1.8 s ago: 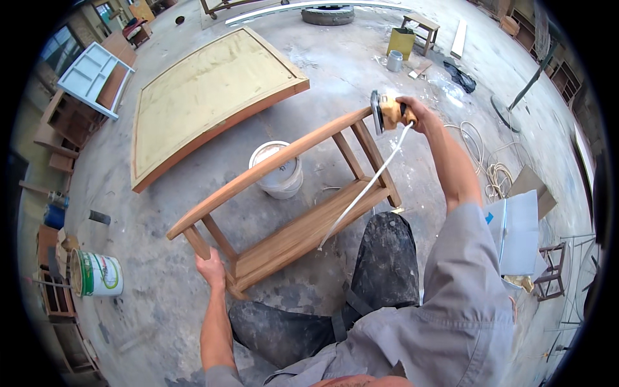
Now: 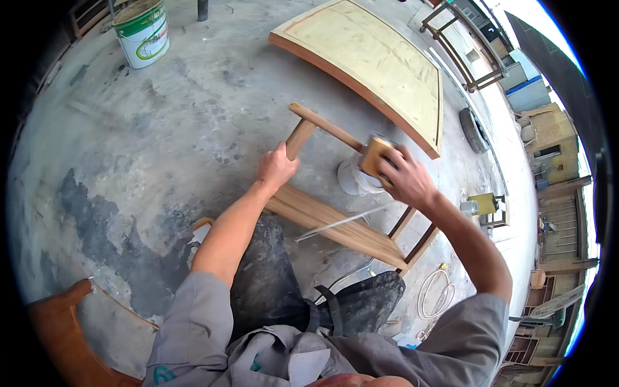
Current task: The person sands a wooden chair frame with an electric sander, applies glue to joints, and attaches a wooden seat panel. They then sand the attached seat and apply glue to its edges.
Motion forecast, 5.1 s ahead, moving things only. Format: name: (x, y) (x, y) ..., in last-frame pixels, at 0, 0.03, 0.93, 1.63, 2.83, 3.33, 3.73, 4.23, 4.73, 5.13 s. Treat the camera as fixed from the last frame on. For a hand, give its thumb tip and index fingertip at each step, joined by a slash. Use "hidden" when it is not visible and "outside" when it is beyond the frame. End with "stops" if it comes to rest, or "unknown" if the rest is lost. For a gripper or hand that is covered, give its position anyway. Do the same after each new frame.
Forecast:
wooden chair frame: (339, 223) (338, 223) (334, 221) (316, 216) (293, 207) (302, 215) (329, 211) (331, 209) (327, 222) (325, 225)
yellow electric sander: (378, 160) (387, 166) (301, 119) (447, 199) (400, 292) (402, 309) stops
small white glue bottle: hidden hidden hidden hidden hidden hidden (215, 236) (204, 232) (260, 239) (287, 245)
small brown bowl: (202, 227) (202, 227) (202, 227) (202, 227) (202, 227) (202, 227) (202, 227) (202, 227) (256, 232) (291, 249)
left hand: (294, 156)/(284, 151) (294, 155)/(285, 151) (288, 153)/(277, 147) (275, 151)/(269, 146) (251, 136)/(243, 136) (266, 148)/(255, 145) (280, 154)/(263, 145) (207, 248)/(197, 223) (246, 246)/(248, 227) (262, 249)/(272, 236)
right hand: (381, 178)/(371, 163) (393, 188)/(386, 173) (304, 119)/(310, 93) (436, 193)/(452, 190) (399, 294)/(408, 294) (404, 310)/(413, 307) (413, 243)/(415, 241) (419, 243)/(421, 245) (409, 241)/(412, 242) (406, 244)/(412, 241)

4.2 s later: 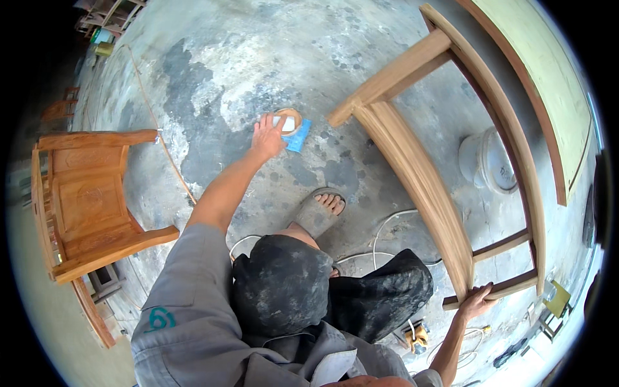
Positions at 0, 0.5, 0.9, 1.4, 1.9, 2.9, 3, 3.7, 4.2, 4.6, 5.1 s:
wooden chair frame: (433, 179) (421, 187) (417, 188) (420, 193) (422, 192) (438, 192) stops
small white glue bottle: (284, 123) (339, 158) (364, 182) (366, 197) (368, 215) (465, 294) (457, 288) (470, 294) (474, 303) (503, 289) (503, 296)
yellow scraper blade: (428, 281) (428, 281) (428, 281) (428, 281) (428, 281) (428, 281) (428, 281) (428, 281) (428, 281) (428, 281) (455, 296)
small brown bowl: (288, 121) (339, 149) (366, 189) stops
left hand: (283, 144)/(285, 115) (323, 162)/(336, 143) (338, 174)/(355, 166) (340, 177)/(358, 180) (341, 208)/(349, 203) (459, 246)/(466, 239) (455, 245)/(460, 240) (456, 248)/(463, 244) (477, 311)/(483, 303) (517, 273)/(512, 278) (507, 299)/(511, 292)
right hand: (492, 282)/(492, 286) (485, 271)/(487, 275) (481, 271)/(489, 273) (478, 275)/(486, 279) (478, 272)/(489, 274) (463, 292)/(463, 290) (456, 286)/(455, 286) (471, 294)/(469, 289) (457, 309)/(467, 295) (414, 281)/(423, 275) (447, 288)/(452, 288)

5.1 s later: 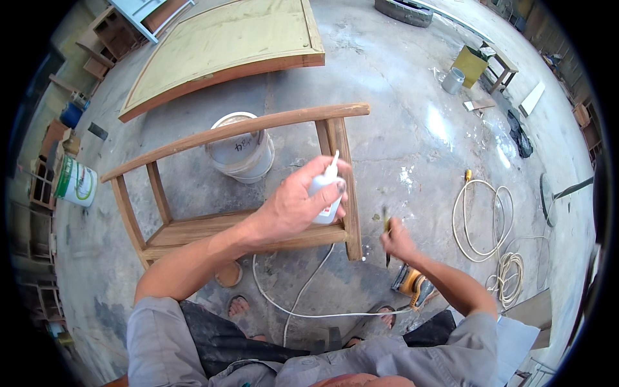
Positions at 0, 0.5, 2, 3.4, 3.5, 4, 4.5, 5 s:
small white glue bottle: (325, 196) (329, 226) (329, 229) (331, 245) (335, 239) (333, 234) (339, 239) (333, 242)
yellow scraper blade: (387, 230) (350, 238) (354, 235) (350, 247) (354, 238) (395, 222) (389, 218) (372, 233)
left hand: (341, 186)/(348, 173) (345, 231)/(349, 221) (346, 239)/(346, 237) (343, 254)/(344, 244) (345, 250)/(345, 242) (347, 247)/(343, 237) (350, 248)/(344, 238) (355, 237)/(357, 233)
right hand: (384, 232)/(388, 225) (349, 240)/(337, 252) (356, 231)/(355, 260) (351, 248)/(347, 272) (359, 239)/(354, 262) (374, 225)/(370, 218) (364, 224)/(358, 229) (367, 237)/(359, 248)

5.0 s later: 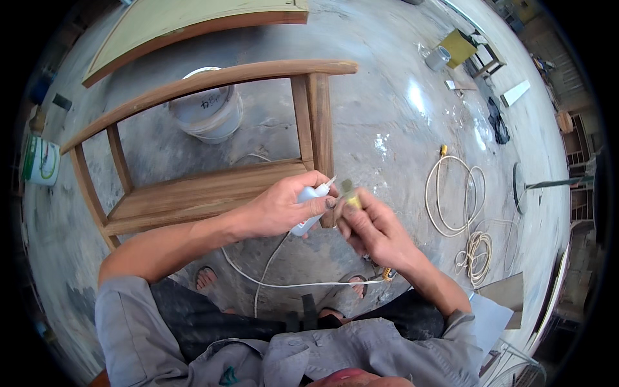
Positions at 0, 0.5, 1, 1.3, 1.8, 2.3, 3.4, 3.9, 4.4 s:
small white glue bottle: (309, 208) (297, 222) (309, 216) (302, 209) (298, 215) (315, 199) (351, 198) (357, 193) (363, 182)
yellow scraper blade: (353, 200) (327, 215) (410, 180) (340, 218) (404, 221) (371, 197) (371, 197) (371, 197) (364, 196)
left hand: (333, 204)/(334, 200) (321, 225)/(318, 226) (324, 232)/(317, 227) (315, 224)/(312, 219) (311, 225)/(305, 217) (332, 204)/(329, 185) (270, 184)/(273, 173) (272, 185)/(274, 175) (283, 184)/(291, 166)
right hand: (348, 205)/(337, 215) (333, 217)/(330, 243) (407, 177)/(399, 189) (346, 218)/(337, 245) (412, 184)/(412, 198) (366, 199)/(373, 169) (351, 195)/(348, 201) (356, 191)/(356, 196) (364, 184)/(358, 179)

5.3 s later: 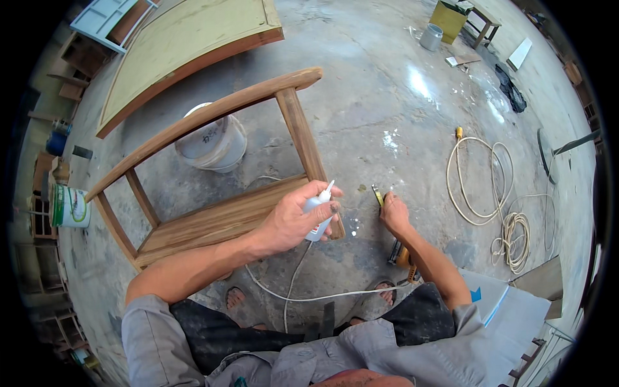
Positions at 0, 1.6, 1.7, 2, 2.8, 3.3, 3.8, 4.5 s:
small white glue bottle: (317, 215) (304, 231) (304, 236) (304, 226) (304, 239) (297, 229) (302, 237) (315, 231)
yellow scraper blade: (378, 197) (363, 276) (369, 262) (356, 220) (336, 229) (365, 210) (359, 214) (378, 188)
left hand: (335, 205)/(339, 198) (332, 231)/(334, 234) (332, 232)/(333, 236) (328, 221)/(326, 222) (330, 237)/(327, 239) (324, 239)/(317, 230) (326, 256)/(319, 239) (329, 219)/(330, 218)
right hand: (382, 206)/(387, 198) (360, 206)/(356, 227) (370, 200)/(366, 219) (360, 210)/(352, 230) (342, 230)/(341, 253) (345, 218)/(344, 203) (337, 226)/(333, 209) (378, 201)/(380, 188)

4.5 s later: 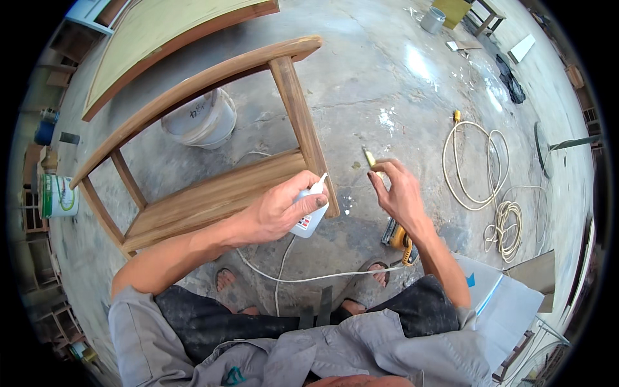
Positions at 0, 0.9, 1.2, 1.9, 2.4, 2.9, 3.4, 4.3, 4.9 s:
small white glue bottle: (309, 211) (387, 176) (386, 178) (424, 183) (431, 170) (412, 161) (421, 164) (402, 170) (320, 211)
left hand: (325, 198)/(325, 197) (289, 176)/(294, 155) (282, 173)/(287, 155) (312, 185)/(315, 173) (322, 190)/(324, 176) (291, 189)/(296, 173) (289, 186)/(293, 172) (290, 189)/(297, 172) (325, 206)/(330, 192)
right hand: (374, 180)/(376, 167) (387, 178)/(390, 172) (387, 180)/(388, 179) (411, 186)/(413, 184) (430, 176)/(429, 175) (414, 164)/(423, 163) (417, 165)/(425, 162) (410, 168)/(417, 168) (324, 226)/(313, 220)

